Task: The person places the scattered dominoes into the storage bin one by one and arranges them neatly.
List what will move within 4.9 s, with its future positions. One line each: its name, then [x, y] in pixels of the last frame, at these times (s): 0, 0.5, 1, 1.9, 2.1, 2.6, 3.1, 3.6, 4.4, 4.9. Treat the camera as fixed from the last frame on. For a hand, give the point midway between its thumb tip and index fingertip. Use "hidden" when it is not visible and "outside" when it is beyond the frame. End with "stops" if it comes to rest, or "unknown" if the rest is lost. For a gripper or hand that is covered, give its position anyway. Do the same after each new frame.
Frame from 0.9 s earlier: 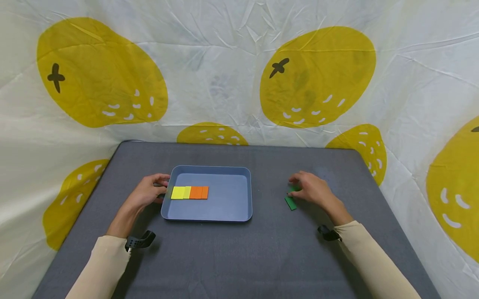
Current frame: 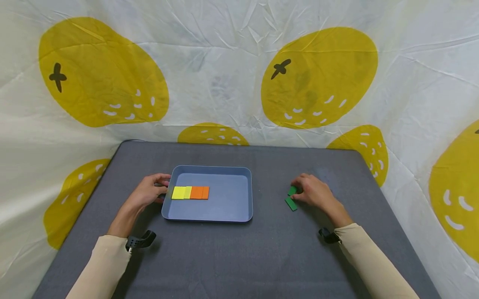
green domino: [292, 191] [292, 190] [289, 187] [272, 184] [267, 184] [254, 181] [243, 180] [232, 181] [221, 184] [215, 188]
right hand: [298, 193] [298, 192] [294, 189] [276, 186] [272, 185] [259, 183] [246, 182] [235, 184] [225, 187] [219, 191]

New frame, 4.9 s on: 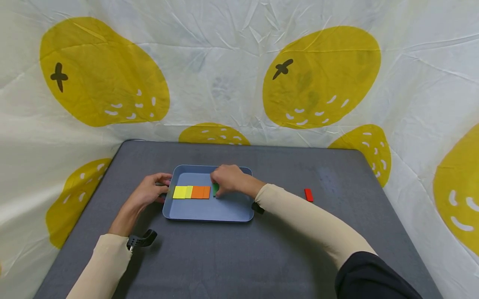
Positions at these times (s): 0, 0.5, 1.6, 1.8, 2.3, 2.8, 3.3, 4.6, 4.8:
right hand: [220, 192] [216, 194] [226, 186] [230, 184] [245, 183] [261, 186] [279, 196] [295, 206] [294, 206]

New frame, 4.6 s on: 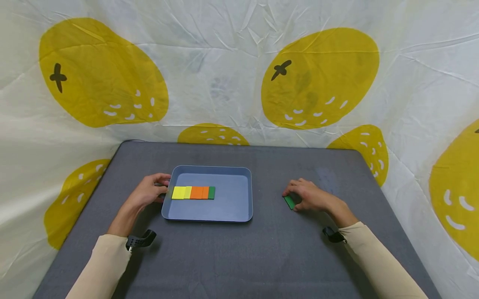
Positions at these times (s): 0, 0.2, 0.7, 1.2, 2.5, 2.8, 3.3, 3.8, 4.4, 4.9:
green domino: [290, 202] [289, 202] [287, 202] [283, 199] [260, 188] [252, 186] [240, 183] [230, 186] [221, 190] [218, 191]
right hand: [294, 205] [293, 205] [291, 204] [287, 201] [264, 191] [256, 188] [244, 186] [233, 188] [224, 192] [222, 194]

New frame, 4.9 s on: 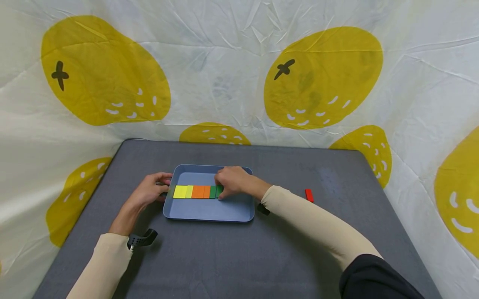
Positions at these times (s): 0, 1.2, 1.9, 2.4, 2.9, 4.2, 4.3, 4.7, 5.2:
right hand: [223, 194] [223, 193] [235, 189] [258, 186] [276, 187] [312, 199] stops

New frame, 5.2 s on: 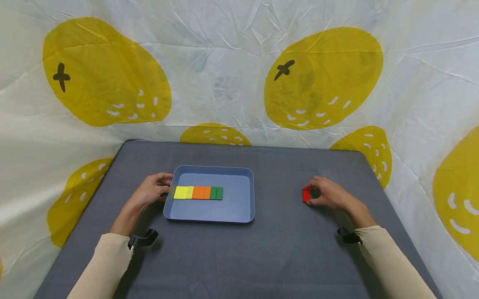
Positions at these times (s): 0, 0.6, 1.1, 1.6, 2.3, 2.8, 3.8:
red domino: [306, 196] [294, 192] [283, 188] [270, 186] [249, 182] [237, 182] hidden
right hand: [312, 198] [300, 193] [288, 190] [275, 188] [254, 185] [240, 184] unknown

